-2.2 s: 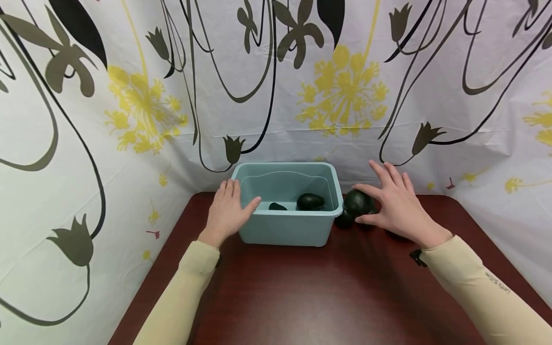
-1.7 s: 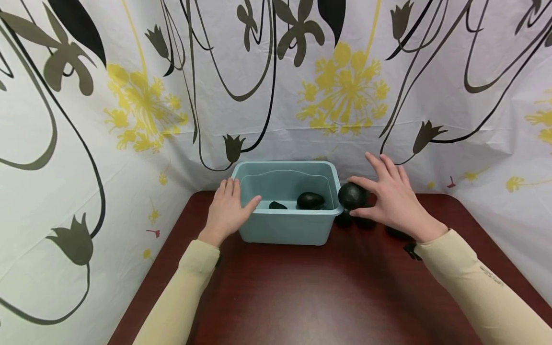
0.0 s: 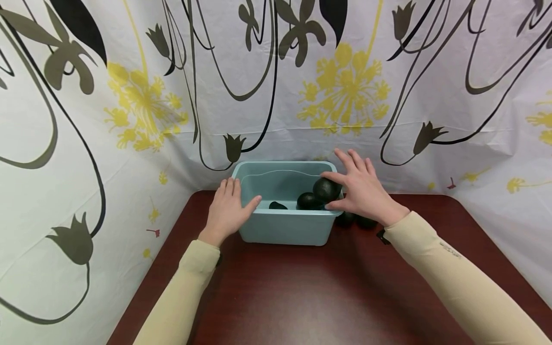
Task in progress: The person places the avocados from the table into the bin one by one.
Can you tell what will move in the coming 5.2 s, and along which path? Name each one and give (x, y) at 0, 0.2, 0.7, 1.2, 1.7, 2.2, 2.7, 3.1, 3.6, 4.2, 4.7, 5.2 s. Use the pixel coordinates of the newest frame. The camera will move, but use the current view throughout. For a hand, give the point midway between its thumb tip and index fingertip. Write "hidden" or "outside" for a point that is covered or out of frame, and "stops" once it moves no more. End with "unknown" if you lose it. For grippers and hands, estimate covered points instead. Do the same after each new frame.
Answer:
dark green avocado: (327, 190) (324, 190) (320, 192) (314, 196) hidden hidden hidden hidden hidden hidden hidden hidden
right hand: (329, 192) (326, 191) (323, 193) (317, 196) unknown

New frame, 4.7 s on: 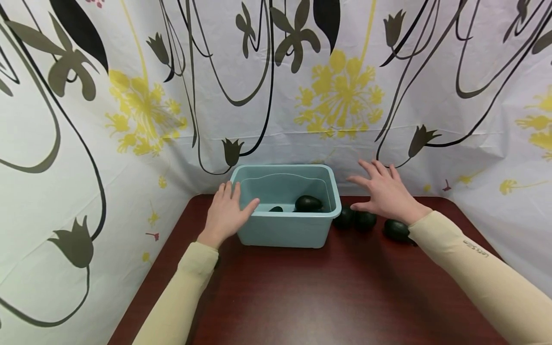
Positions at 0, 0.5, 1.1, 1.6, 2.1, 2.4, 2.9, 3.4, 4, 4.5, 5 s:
right hand: (355, 194) (356, 201) (354, 207) (352, 211) (350, 215) (350, 214) (347, 214) (344, 214) (346, 215) (349, 214) (353, 213)

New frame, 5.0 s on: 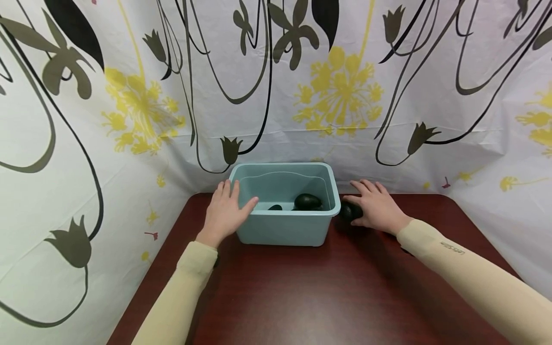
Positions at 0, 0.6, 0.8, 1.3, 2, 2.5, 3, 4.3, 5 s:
dark green avocado: (350, 210) (354, 208) (353, 207) (353, 201) (349, 189) (337, 184) (319, 183) (290, 196) (275, 205)
right hand: (353, 211) (356, 209) (356, 208) (356, 203) (353, 191) (340, 186) (323, 185) (292, 197) (292, 196)

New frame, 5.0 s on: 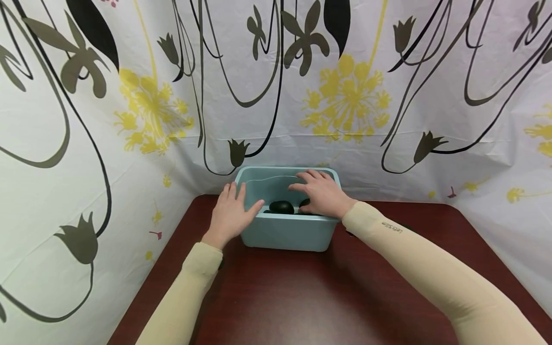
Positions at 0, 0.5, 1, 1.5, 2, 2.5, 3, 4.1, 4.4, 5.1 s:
right hand: (299, 200) (305, 199) (318, 194) (341, 193) (358, 195) (369, 203) (373, 214) (372, 223) stops

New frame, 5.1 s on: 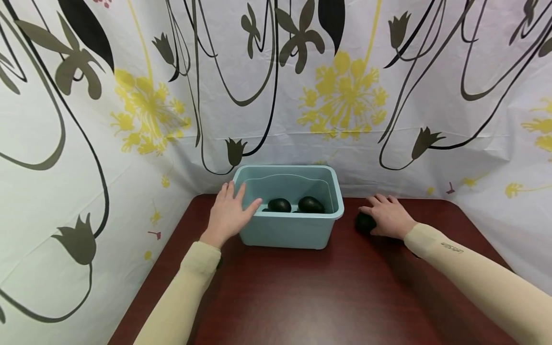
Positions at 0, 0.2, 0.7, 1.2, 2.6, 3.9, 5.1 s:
dark green avocado: (366, 222) (366, 222) (367, 221) (368, 214) (342, 181) (302, 196) (307, 207)
right hand: (370, 221) (369, 221) (370, 220) (370, 215) (345, 183) (304, 197) (306, 196)

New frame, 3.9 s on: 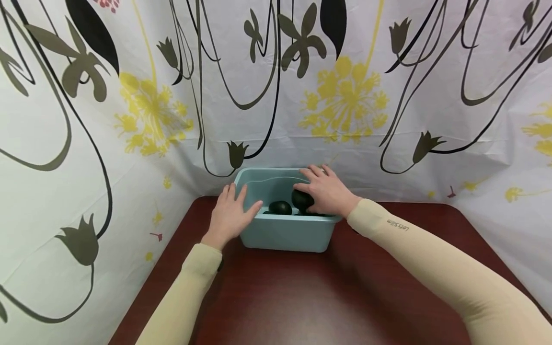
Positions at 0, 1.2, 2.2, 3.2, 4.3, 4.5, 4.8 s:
dark green avocado: (303, 198) (308, 209) stops
right hand: (305, 199) (307, 198) (332, 194) (368, 204) (399, 230) (401, 233) (403, 235)

